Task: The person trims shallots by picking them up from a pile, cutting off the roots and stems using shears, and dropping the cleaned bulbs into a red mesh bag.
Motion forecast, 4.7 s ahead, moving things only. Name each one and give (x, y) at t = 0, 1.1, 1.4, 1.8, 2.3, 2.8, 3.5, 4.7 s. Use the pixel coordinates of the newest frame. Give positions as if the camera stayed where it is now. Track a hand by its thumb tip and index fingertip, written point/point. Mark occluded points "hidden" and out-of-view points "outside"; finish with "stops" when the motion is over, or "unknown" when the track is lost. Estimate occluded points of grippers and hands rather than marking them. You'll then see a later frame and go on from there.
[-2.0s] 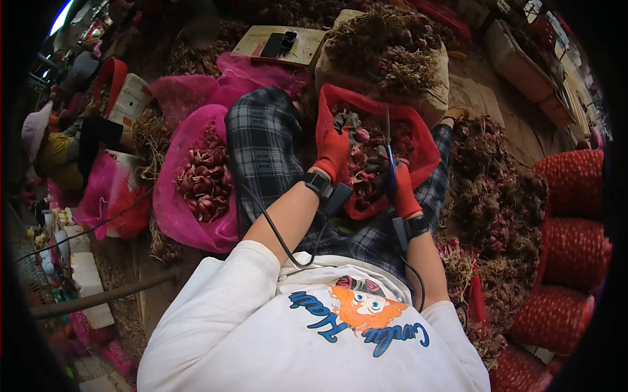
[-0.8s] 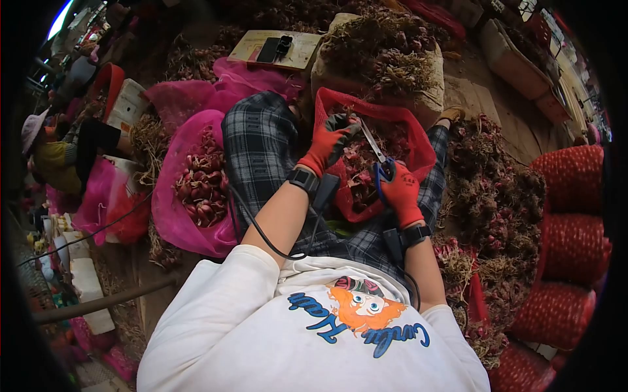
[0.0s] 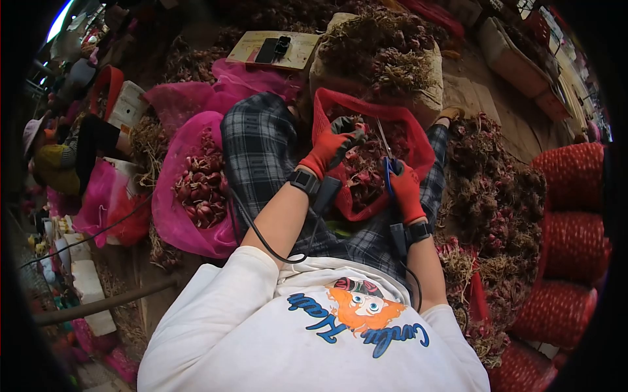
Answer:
blue-handled shears: (387, 155) (382, 126) (395, 140) (398, 161) (397, 162) (401, 161) (390, 131) (401, 139)
small red shallot: (359, 126) (370, 146) (365, 134) (363, 130) (362, 133) (361, 122) (369, 135) (382, 143)
left hand: (356, 133)/(358, 124) (369, 153)/(372, 150) (359, 138)/(364, 131) (354, 135)/(360, 123) (355, 137)/(360, 127) (354, 128)/(362, 121) (353, 131)/(364, 129) (365, 133)/(385, 134)
right hand: (384, 170)/(388, 165) (375, 142)/(381, 131) (388, 153)/(392, 146) (396, 176)/(406, 166) (399, 181)/(407, 167) (395, 173)/(392, 176) (378, 152)/(376, 146) (387, 153)/(387, 145)

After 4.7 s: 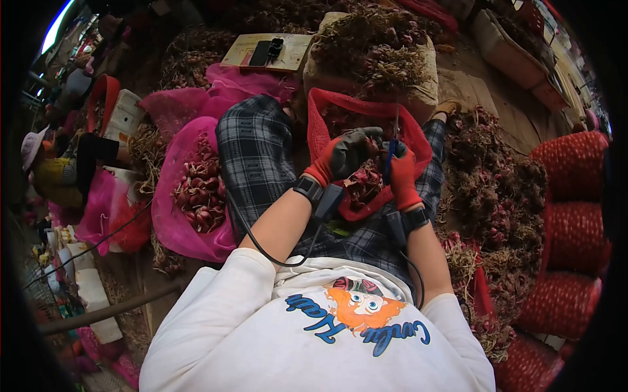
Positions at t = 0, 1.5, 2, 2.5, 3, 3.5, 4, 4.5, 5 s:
blue-handled shears: (395, 135) (397, 127) (389, 153) (387, 159) (386, 156) (379, 160) (380, 161) (393, 151) (385, 128)
small red shallot: (377, 140) (371, 142) (353, 123) (354, 128) (353, 133) (346, 131) (347, 130) (352, 132) (367, 143)
left hand: (359, 132)/(380, 131) (359, 139)/(368, 134) (347, 134)/(355, 119) (350, 130)/(354, 121) (344, 127)/(353, 129) (339, 125)/(343, 128) (342, 125)/(345, 128) (343, 128)/(352, 128) (363, 141)/(366, 142)
right hand: (382, 151)/(382, 143) (383, 143)/(385, 131) (385, 166)/(390, 160) (388, 173)/(395, 164) (385, 169)/(386, 164) (382, 177)/(393, 161) (377, 174)/(389, 168) (389, 168)/(391, 163) (375, 146)/(377, 137)

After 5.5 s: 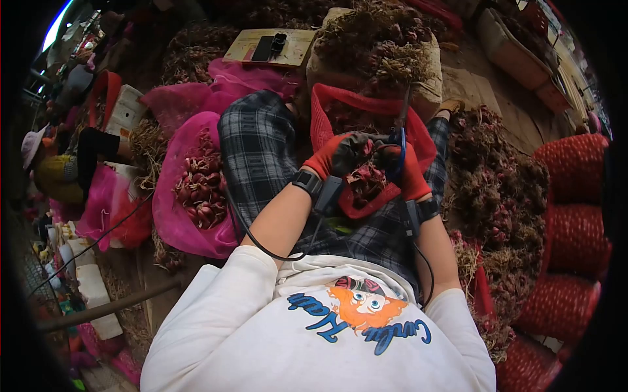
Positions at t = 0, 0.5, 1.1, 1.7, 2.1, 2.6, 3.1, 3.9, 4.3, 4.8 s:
blue-handled shears: (401, 125) (407, 128) (407, 124) (389, 124) (396, 124) (393, 126) (402, 126) (387, 135) (387, 154) (398, 154)
small red shallot: (369, 147) (374, 145) (374, 143) (364, 134) (367, 136) (366, 137) (369, 143) (362, 131) (358, 122) (359, 121)
left hand: (364, 146)/(372, 144) (368, 146)/(377, 143) (371, 145)/(383, 137) (354, 129)/(363, 131) (359, 132)/(368, 132) (358, 134)/(369, 131) (371, 144)/(379, 142) (359, 134)/(364, 124) (357, 127)/(359, 115) (351, 118)/(362, 112)
right hand: (384, 152)/(381, 148) (397, 143)/(397, 135) (387, 150)/(385, 138) (375, 142)/(380, 133) (380, 141)/(385, 133) (374, 145)/(376, 135) (380, 152)/(376, 142) (383, 149)/(387, 144) (384, 167)/(393, 162) (395, 168)/(394, 162)

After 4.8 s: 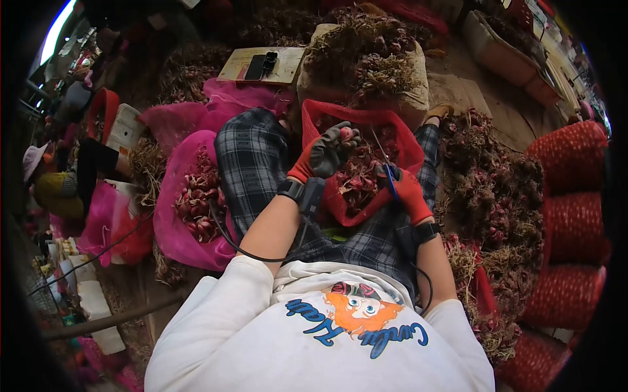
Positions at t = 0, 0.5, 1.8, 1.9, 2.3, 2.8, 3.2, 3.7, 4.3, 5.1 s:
blue-handled shears: (387, 162) (400, 156) (417, 59) (418, 56) (408, 64) (399, 62) (380, 65) (387, 58) (394, 68) (387, 90)
small red shallot: (346, 133) (235, 145) hidden hidden hidden hidden hidden hidden hidden hidden
bunch of shallots with dry stalks: (385, 75) (385, 75) (383, 55) (380, 50) (338, 49) stops
shallot cluster with dry roots: hidden hidden hidden hidden hidden hidden (377, 82) (375, 78) (359, 86) (356, 82)
left hand: (339, 131)/(348, 124) (228, 139)/(236, 128) (378, 48)/(373, 37) (378, 45)/(373, 32) (375, 104)/(365, 100) (394, 91)/(382, 85) (384, 94)/(379, 87) (380, 83)/(378, 77) (354, 79)/(362, 79) (358, 81)/(361, 84)
right hand: (384, 175)/(383, 170) (398, 166)/(405, 161) (416, 66)/(412, 75) (420, 62)/(412, 68) (408, 72)/(401, 74) (398, 72)/(391, 72) (379, 77)/(382, 71) (385, 69)/(388, 65) (398, 72)/(392, 82) (391, 99)/(391, 110)

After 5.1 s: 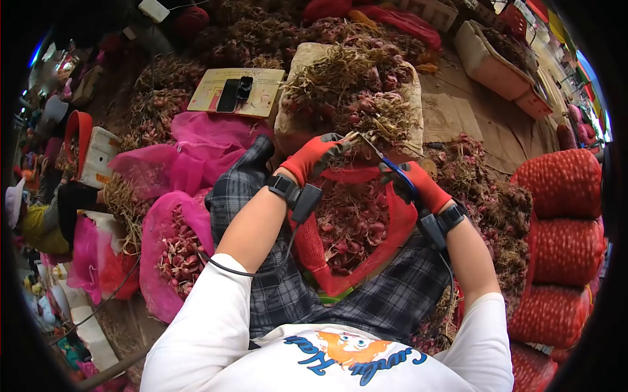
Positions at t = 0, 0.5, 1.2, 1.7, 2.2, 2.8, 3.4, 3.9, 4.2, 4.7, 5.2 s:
blue-handled shears: (382, 157) (372, 160) (376, 192) (384, 199) (375, 194) (383, 194) (370, 195) (389, 191) (382, 191) (371, 194) (358, 193)
shallot cluster with dry roots: (345, 142) (342, 143) (352, 212) (351, 218) (350, 218) (346, 212) (343, 211) (352, 204) (344, 206) (341, 209) (340, 210)
left hand: (348, 143)/(351, 144) (341, 139)/(348, 146) (352, 224)/(355, 203) (343, 213)/(357, 210) (340, 212)/(351, 210) (337, 209)/(358, 205) (345, 205)/(348, 205) (341, 210)/(353, 201) (344, 211)/(350, 206) (336, 210)/(343, 206) (335, 210)/(338, 201)
right hand: (386, 171)/(385, 179) (377, 168)/(375, 182) (362, 218)/(360, 212) (372, 213)/(365, 210) (364, 214)/(360, 206) (367, 212)/(363, 202) (360, 217)/(358, 204) (373, 211)/(368, 201) (368, 209)/(367, 197) (357, 210)/(352, 201) (347, 213)/(349, 201)

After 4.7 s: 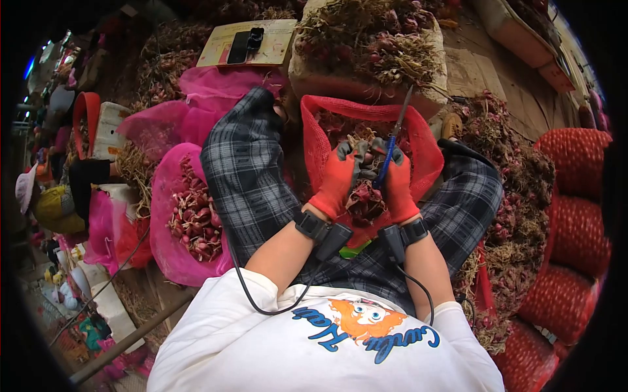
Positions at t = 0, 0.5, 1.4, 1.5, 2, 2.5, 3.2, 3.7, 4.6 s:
blue-handled shears: (394, 134) (380, 133) (414, 128) (406, 127) (372, 144) (417, 130) (399, 130) (392, 173) (390, 173)
shallot cluster with dry roots: (362, 150) (360, 151) (381, 147) (377, 147) (363, 159) (360, 143) (375, 155) (348, 133) (369, 144)
left hand: (357, 151)/(364, 147) (355, 152)/(358, 143) (370, 145)/(376, 138) (369, 145)/(376, 138) (370, 168)/(377, 153) (362, 140)/(365, 126) (361, 142)/(378, 153) (329, 127)/(340, 128) (362, 139)/(365, 150)
right hand: (380, 151)/(374, 141) (368, 154)/(370, 141) (401, 141)/(391, 138) (394, 143)/(392, 138) (371, 158)/(378, 145) (398, 141)/(398, 134) (384, 150)/(380, 141) (385, 194)/(398, 180) (385, 185)/(393, 182)

